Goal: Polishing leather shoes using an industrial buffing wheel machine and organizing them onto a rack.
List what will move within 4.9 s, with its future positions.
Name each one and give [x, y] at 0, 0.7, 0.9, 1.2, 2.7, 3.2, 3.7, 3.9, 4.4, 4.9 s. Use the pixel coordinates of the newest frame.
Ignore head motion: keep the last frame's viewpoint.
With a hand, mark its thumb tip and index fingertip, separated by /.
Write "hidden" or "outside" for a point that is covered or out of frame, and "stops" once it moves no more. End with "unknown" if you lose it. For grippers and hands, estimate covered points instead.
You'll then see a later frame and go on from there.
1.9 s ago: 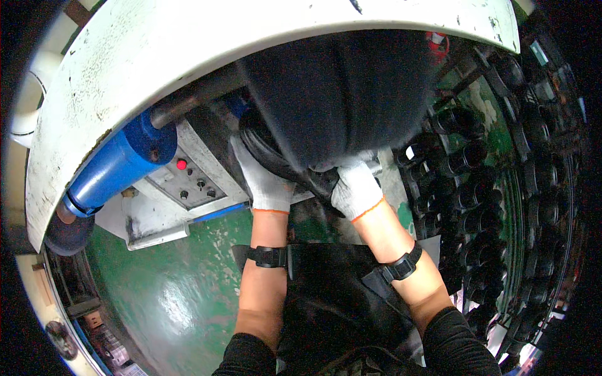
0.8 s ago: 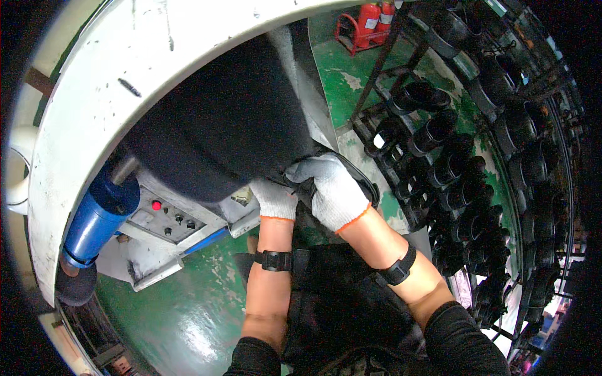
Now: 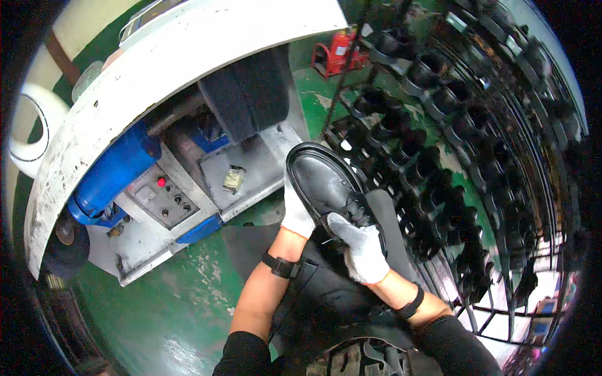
black lace-up leather shoe: [334, 196] [512, 279] [523, 271] [524, 273] hidden hidden hidden hidden hidden hidden
black lace-up leather shoe: hidden [546, 310] [546, 310] [542, 305] [280, 185] [266, 176] [261, 176] [262, 170] [266, 185] [259, 175]
left hand: [291, 160]/[325, 152] [392, 214]/[406, 214] [403, 216]/[414, 217] [389, 216]/[397, 215] [246, 169]/[281, 153] [225, 145]/[252, 132] [217, 153]/[231, 147] [225, 150]/[236, 144] [224, 152]/[239, 147] [253, 142]/[259, 135]
right hand: [333, 216]/[331, 199] [525, 288]/[527, 282] [541, 272]/[542, 268] [538, 282]/[539, 281] [303, 163]/[297, 139] [277, 154]/[280, 153] [262, 138]/[261, 139] [270, 140]/[268, 140] [270, 139]/[262, 140] [280, 136]/[273, 124]

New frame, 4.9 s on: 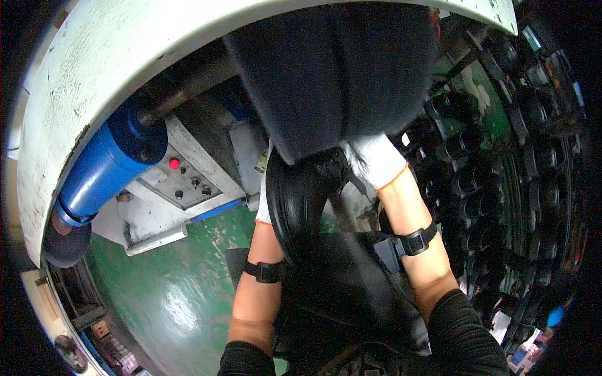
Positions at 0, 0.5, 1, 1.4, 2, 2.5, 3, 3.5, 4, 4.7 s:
black lace-up leather shoe: [303, 193] [310, 177] [331, 164] [287, 165] [316, 170] [360, 155] [347, 167] [373, 200] [488, 315] [510, 347]
left hand: [304, 148]/[311, 133] [337, 158]/[335, 132] [314, 149]/[318, 131] [251, 136]/[263, 118] [247, 136]/[269, 118] [298, 125]/[319, 109] [289, 131]/[311, 113] [312, 152]/[379, 143] [444, 264]/[462, 255] [472, 273]/[471, 264]
right hand: [338, 136]/[331, 116] [368, 137]/[360, 125] [365, 154]/[351, 149] [326, 160]/[319, 147] [340, 117]/[318, 113] [367, 134]/[362, 130] [347, 154]/[338, 141] [366, 225]/[363, 210] [491, 327]/[487, 322] [522, 353]/[525, 346]

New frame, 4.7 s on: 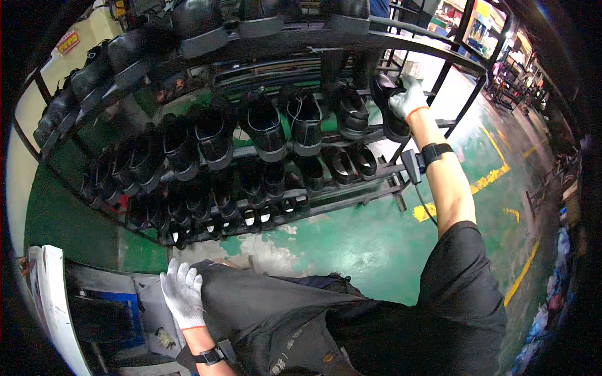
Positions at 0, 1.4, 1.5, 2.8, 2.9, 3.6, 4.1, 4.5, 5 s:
black lace-up shoe with brown sole: [363, 160] [231, 258] [214, 266] [146, 329] [145, 328] [144, 331] [161, 335] [144, 332] [140, 319]
left hand: [161, 275]/[174, 260] [169, 290]/[181, 274] [168, 289]/[179, 274] [124, 336]/[128, 320] [124, 336]/[129, 320] [130, 340]/[130, 329] [128, 338]/[132, 325] [121, 328]/[122, 319] [131, 316]/[128, 307]
right hand: [404, 79]/[395, 77] [254, 296]/[265, 286] [241, 306]/[253, 290] [122, 312]/[125, 316] [122, 313]/[126, 316] [139, 316]/[138, 313] [137, 305]/[130, 303] [130, 300]/[121, 298] [118, 291]/[113, 291]

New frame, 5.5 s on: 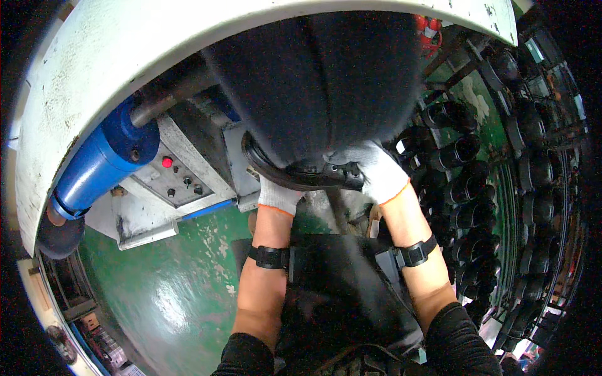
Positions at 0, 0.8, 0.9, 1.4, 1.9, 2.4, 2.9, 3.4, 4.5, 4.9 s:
black lace-up shoe with brown sole: [306, 171] [330, 178] [334, 177] [382, 137] [368, 166] [354, 216] [463, 368] [445, 364] [475, 365] [475, 365]
black slip-on leather shoe: hidden hidden hidden hidden hidden hidden hidden [476, 336] [455, 357] [470, 359]
left hand: [269, 137]/[288, 122] [265, 139]/[285, 122] [269, 139]/[289, 121] [310, 118]/[330, 105] [284, 135]/[304, 119] [305, 155]/[359, 143] [428, 290]/[451, 267] [450, 307]/[456, 303] [439, 303]/[443, 298] [431, 298]/[444, 295]
right hand: [336, 168]/[332, 159] [333, 138]/[326, 130] [337, 136]/[329, 128] [372, 128]/[369, 120] [331, 161]/[323, 148] [334, 210]/[331, 198] [440, 328]/[440, 316] [445, 355]/[450, 346] [446, 348]/[441, 352] [442, 363]/[441, 362]

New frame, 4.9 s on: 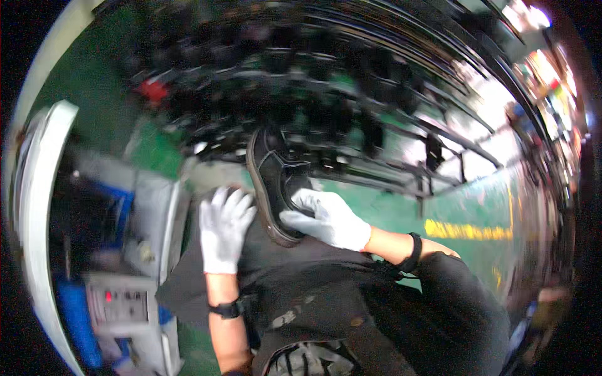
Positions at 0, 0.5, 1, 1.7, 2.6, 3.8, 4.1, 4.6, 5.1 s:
black slip-on leather shoe: [279, 186] [142, 244] [125, 238] [124, 234] [134, 246] [120, 231] [114, 244] [119, 238] [125, 203]
left hand: [199, 205]/[220, 189] [130, 252]/[137, 226] [109, 242]/[117, 219] [104, 240]/[110, 226] [105, 239]/[113, 222] [113, 237]/[112, 222] [101, 256]/[99, 240] [101, 248]/[103, 232] [112, 214]/[116, 197]
right hand: [283, 219]/[296, 218] [144, 217]/[135, 231] [111, 205]/[103, 221] [123, 215]/[123, 214] [125, 210]/[115, 204] [128, 208]/[122, 205] [119, 219]/[112, 214] [115, 218]/[107, 208] [119, 180]/[121, 175]

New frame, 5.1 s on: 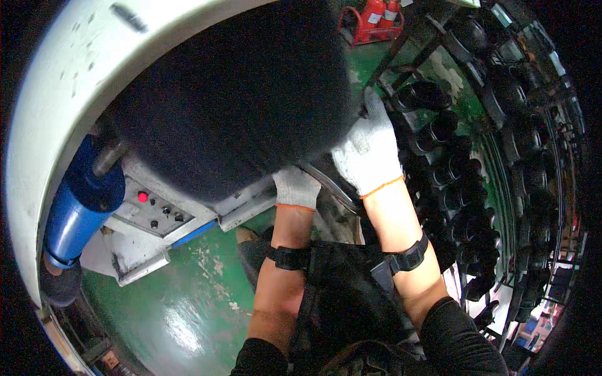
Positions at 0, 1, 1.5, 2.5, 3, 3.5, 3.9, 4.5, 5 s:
black slip-on leather shoe: [329, 174] [298, 209] [415, 339] [485, 316] [487, 321] hidden hidden hidden hidden
black lace-up dress shoe: hidden hidden hidden [472, 281] [472, 285] [462, 309] [344, 259] [297, 211] [284, 205]
left hand: [268, 138]/[289, 120] [255, 163]/[293, 137] [337, 262]/[382, 224] [448, 285]/[452, 270] [438, 292]/[444, 274] [424, 290]/[438, 278] [291, 262]/[336, 230] [230, 179]/[258, 158] [199, 147]/[217, 127]
right hand: [336, 124]/[339, 118] [335, 176]/[311, 152] [411, 321]/[404, 296] [491, 312]/[492, 307] [463, 299]/[464, 302] [462, 351]/[457, 350] [362, 303]/[356, 288] [321, 175]/[315, 181] [301, 173]/[305, 166]

